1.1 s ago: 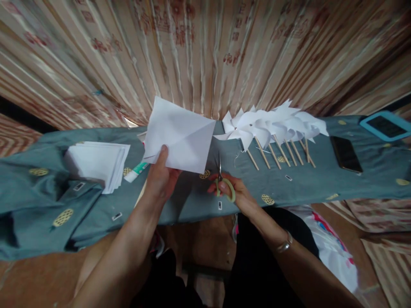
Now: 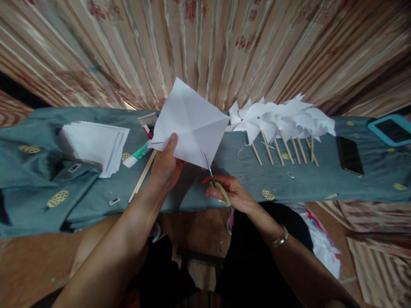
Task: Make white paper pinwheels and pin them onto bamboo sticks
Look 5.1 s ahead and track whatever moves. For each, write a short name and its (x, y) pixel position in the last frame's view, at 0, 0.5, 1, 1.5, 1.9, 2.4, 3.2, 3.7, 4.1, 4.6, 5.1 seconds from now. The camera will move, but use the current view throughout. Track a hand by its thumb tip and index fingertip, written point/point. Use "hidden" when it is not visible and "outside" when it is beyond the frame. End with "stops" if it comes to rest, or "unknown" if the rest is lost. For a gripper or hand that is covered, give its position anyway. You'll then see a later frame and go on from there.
creased white paper square: (189, 127) (190, 129) (188, 129) (191, 133) (193, 133) (192, 134) (196, 138) (200, 141) stops
left hand: (177, 134)/(172, 123) (174, 136)/(174, 125) (174, 135)/(172, 126) (177, 137)/(177, 129) (178, 138)/(180, 133) (179, 139)/(180, 131) (185, 142)/(184, 134) (188, 144)/(189, 137) stops
right hand: (207, 192)/(202, 188) (206, 195)/(203, 188) (205, 196)/(202, 188) (205, 194)/(203, 186) (205, 195)/(203, 187) (205, 194)/(204, 186) (205, 192)/(204, 184) (206, 191)/(206, 185) (206, 188)/(211, 187) stops

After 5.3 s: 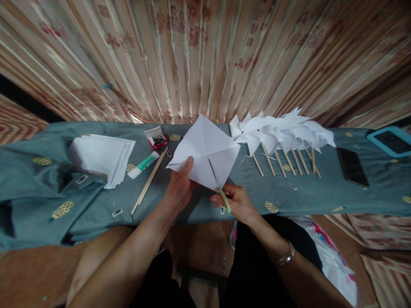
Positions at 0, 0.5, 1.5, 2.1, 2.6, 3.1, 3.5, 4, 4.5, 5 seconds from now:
creased white paper square: (204, 154) (198, 150) (219, 196) (216, 164) (186, 140) (187, 144) (180, 138) (192, 143) stops
green-handled scissors: (218, 187) (217, 191) (252, 174) (251, 164) (219, 191) (217, 196) (215, 197) (218, 194) stops
left hand: (192, 158)/(194, 154) (186, 154)/(186, 146) (209, 177)/(210, 179) (221, 174)/(216, 169) (189, 151)/(181, 143) (192, 152)/(185, 146) (186, 149)/(180, 143) (195, 154)/(188, 148) stops
right hand: (209, 199)/(213, 199) (208, 205)/(208, 200) (238, 189)/(238, 179) (234, 167)/(237, 165) (213, 202)/(210, 198) (209, 207)/(208, 206) (207, 213)/(208, 205) (211, 204)/(209, 202) stops

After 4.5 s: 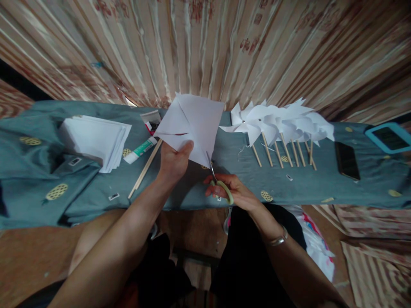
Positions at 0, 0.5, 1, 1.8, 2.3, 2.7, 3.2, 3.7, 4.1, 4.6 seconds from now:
creased white paper square: (191, 129) (192, 130) (192, 129) (196, 133) (199, 135) (198, 137) (201, 141) (203, 142) stops
left hand: (194, 141)/(188, 134) (193, 141)/(188, 137) (191, 141)/(187, 135) (195, 143)/(192, 138) (197, 145)/(194, 141) (197, 146)/(193, 141) (199, 152)/(197, 146) (201, 153)/(200, 149) stops
right hand: (209, 190)/(205, 189) (208, 190)/(205, 188) (206, 193)/(206, 187) (207, 191)/(207, 185) (207, 192)/(206, 185) (207, 191)/(207, 186) (207, 192)/(214, 190) stops

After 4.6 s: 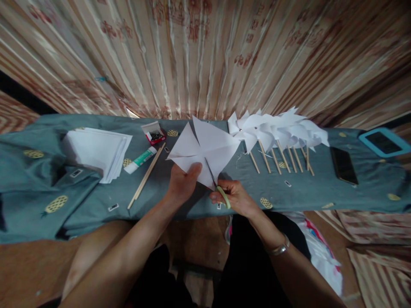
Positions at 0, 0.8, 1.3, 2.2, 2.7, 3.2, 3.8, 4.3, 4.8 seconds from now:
creased white paper square: (203, 151) (202, 151) (186, 149) (218, 157) (190, 143) (183, 136) stops
green-handled scissors: (216, 185) (216, 185) (234, 196) (255, 160) (232, 158) (210, 179) (209, 181) stops
left hand: (201, 163)/(200, 160) (200, 163)/(200, 160) (184, 159)/(179, 152) (197, 172)/(202, 169) (183, 143)/(182, 141) (174, 137)/(175, 135) stops
right hand: (206, 199)/(215, 199) (206, 200)/(216, 199) (235, 209)/(225, 205) (237, 163)/(238, 160) (221, 156)/(218, 163) (202, 187)/(199, 186) (201, 189)/(199, 189) (202, 189)/(199, 190) (201, 193)/(200, 192)

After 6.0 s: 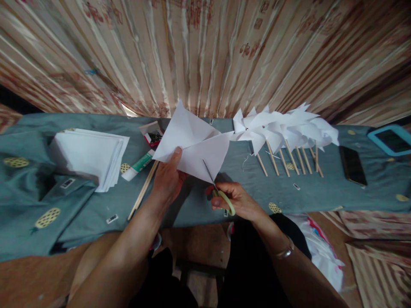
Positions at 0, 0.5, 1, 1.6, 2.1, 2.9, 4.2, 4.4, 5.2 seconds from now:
creased white paper square: (192, 145) (191, 144) (191, 144) (197, 147) (197, 147) (202, 150) (200, 154) (196, 152) (207, 171)
green-handled scissors: (216, 189) (216, 188) (215, 188) (217, 187) (216, 187) (218, 185) (224, 199) (242, 200) (255, 174)
left hand: (180, 148)/(181, 142) (179, 148)/(181, 143) (179, 149)/(182, 145) (186, 152)/(185, 145) (185, 152)/(184, 146) (191, 155)/(190, 151) (189, 157)/(190, 153) (187, 156)/(187, 154) (198, 186)/(205, 174)
right hand: (208, 205)/(208, 199) (206, 205)/(207, 196) (207, 204)/(207, 196) (205, 201)/(211, 199) (205, 204)/(209, 196) (208, 197)/(208, 197) (219, 219)/(218, 210) (236, 215)/(240, 207) (243, 172)/(248, 159)

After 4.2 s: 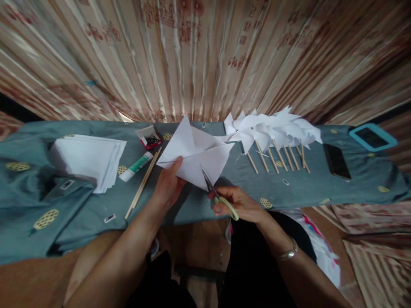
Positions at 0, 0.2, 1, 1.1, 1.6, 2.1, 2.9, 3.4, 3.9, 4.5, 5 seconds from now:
creased white paper square: (194, 154) (189, 152) (200, 170) (198, 171) (197, 169) (197, 169) stops
green-handled scissors: (216, 195) (235, 196) (245, 172) (247, 178) stops
left hand: (182, 157)/(184, 153) (181, 156)/(181, 154) (192, 183)/(199, 173) (199, 188)/(206, 179) (202, 190)/(204, 178) (202, 190)/(204, 178) (183, 174)/(188, 171) (184, 180)/(190, 177) (175, 182)/(179, 184) (141, 171)/(140, 160) (136, 172)/(136, 166)
right hand: (211, 211)/(211, 205) (229, 209)/(232, 202) (234, 170)/(238, 157) (220, 168)/(227, 151) (212, 164)/(219, 147) (220, 161)/(229, 145) (199, 170)/(200, 167) (194, 170)/(201, 166) (194, 170)/(201, 166) (194, 169)/(200, 166) (200, 166)/(201, 158)

